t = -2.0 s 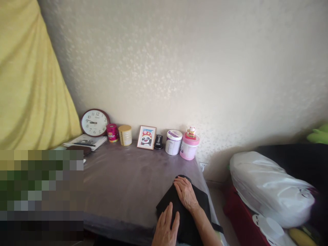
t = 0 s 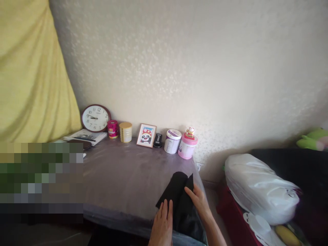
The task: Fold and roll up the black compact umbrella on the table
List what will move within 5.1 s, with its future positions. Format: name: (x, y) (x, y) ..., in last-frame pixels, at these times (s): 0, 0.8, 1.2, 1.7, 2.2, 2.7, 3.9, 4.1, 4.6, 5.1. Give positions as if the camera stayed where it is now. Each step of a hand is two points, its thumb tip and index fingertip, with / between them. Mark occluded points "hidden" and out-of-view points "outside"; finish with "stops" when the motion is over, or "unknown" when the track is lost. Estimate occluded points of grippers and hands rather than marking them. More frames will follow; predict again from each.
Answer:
left hand: (163, 241)/(171, 202) (162, 229)/(165, 206) (172, 225)/(175, 203) (166, 215)/(174, 206) (163, 222)/(171, 202) (164, 237)/(170, 201) (164, 233)/(169, 199) (164, 234)/(169, 199) (165, 238)/(169, 201) (164, 237)/(164, 208)

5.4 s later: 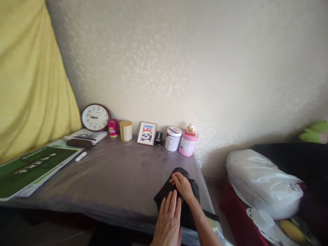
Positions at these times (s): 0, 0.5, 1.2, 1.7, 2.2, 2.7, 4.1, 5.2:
left hand: (177, 227)/(179, 200) (167, 234)/(176, 197) (164, 230)/(172, 196) (164, 222)/(167, 191) (163, 220)/(166, 190) (163, 225)/(167, 193) (165, 225)/(167, 204) (157, 221)/(167, 192)
right hand: (173, 175)/(171, 178) (175, 179)/(171, 178) (187, 177)/(184, 173) (201, 189)/(197, 186) (201, 188)/(197, 191) (200, 186)/(197, 190) (172, 171)/(170, 173) (174, 177)/(169, 175)

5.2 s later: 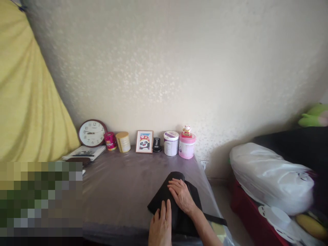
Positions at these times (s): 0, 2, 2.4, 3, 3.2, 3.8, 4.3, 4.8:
black compact umbrella: (176, 204) (189, 204) (191, 205) (188, 205) stops
left hand: (161, 235)/(168, 202) (169, 233)/(169, 198) (169, 235)/(170, 199) (172, 238)/(172, 201) (171, 239)/(173, 201) (171, 229)/(171, 210) (170, 220)/(179, 203) (168, 223)/(177, 203)
right hand: (174, 184)/(169, 182) (207, 202)/(202, 202) (204, 190)/(202, 191) (180, 181)/(180, 182) (175, 184)/(176, 184) (173, 184)/(171, 184) (174, 187)/(170, 188) (176, 176)/(173, 176)

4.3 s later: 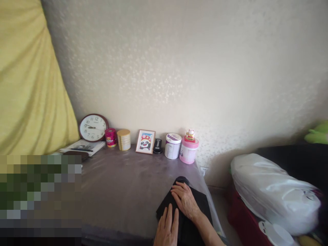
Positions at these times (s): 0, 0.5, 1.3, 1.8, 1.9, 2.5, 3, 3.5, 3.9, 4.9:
left hand: (167, 228)/(178, 210) (165, 231)/(176, 209) outside/(175, 209) outside/(174, 209) outside/(174, 209) outside/(169, 212) (179, 240)/(180, 214) (172, 243)/(175, 209) (165, 239)/(175, 208) (168, 243)/(172, 206)
right hand: (175, 192)/(170, 193) (178, 181)/(174, 180) (208, 201)/(206, 203) (195, 197)/(192, 196) (190, 192)/(186, 191) (174, 188)/(174, 185) (170, 194)/(167, 198) (171, 198)/(166, 199) (176, 180)/(172, 180) unknown

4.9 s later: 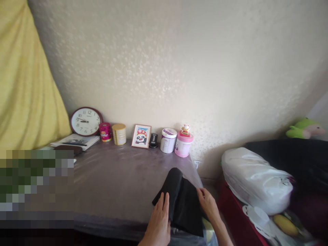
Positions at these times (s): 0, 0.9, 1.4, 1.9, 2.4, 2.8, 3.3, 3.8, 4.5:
black compact umbrella: (179, 201) (179, 199) (179, 199) (178, 199) (176, 198) (175, 199) (175, 198) (175, 200) (179, 194)
left hand: (163, 225)/(167, 194) (162, 229)/(167, 195) (161, 229)/(167, 195) (163, 232)/(167, 196) (164, 230)/(166, 199) (164, 221)/(168, 207) (163, 222)/(171, 198) (158, 229)/(167, 194) (160, 210)/(161, 180)

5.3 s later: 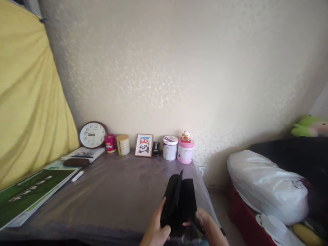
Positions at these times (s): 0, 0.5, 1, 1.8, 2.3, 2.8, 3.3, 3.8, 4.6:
black compact umbrella: (179, 202) (185, 209) (181, 208) (178, 206) (180, 208) (182, 208) (185, 208) (182, 208) (180, 207)
left hand: (167, 230)/(164, 198) (166, 239)/(171, 202) (167, 242)/(170, 203) (170, 230)/(169, 210) (169, 237)/(169, 206) (169, 237)/(168, 207) (167, 242)/(168, 204) (165, 243)/(167, 206) (166, 243)/(166, 210)

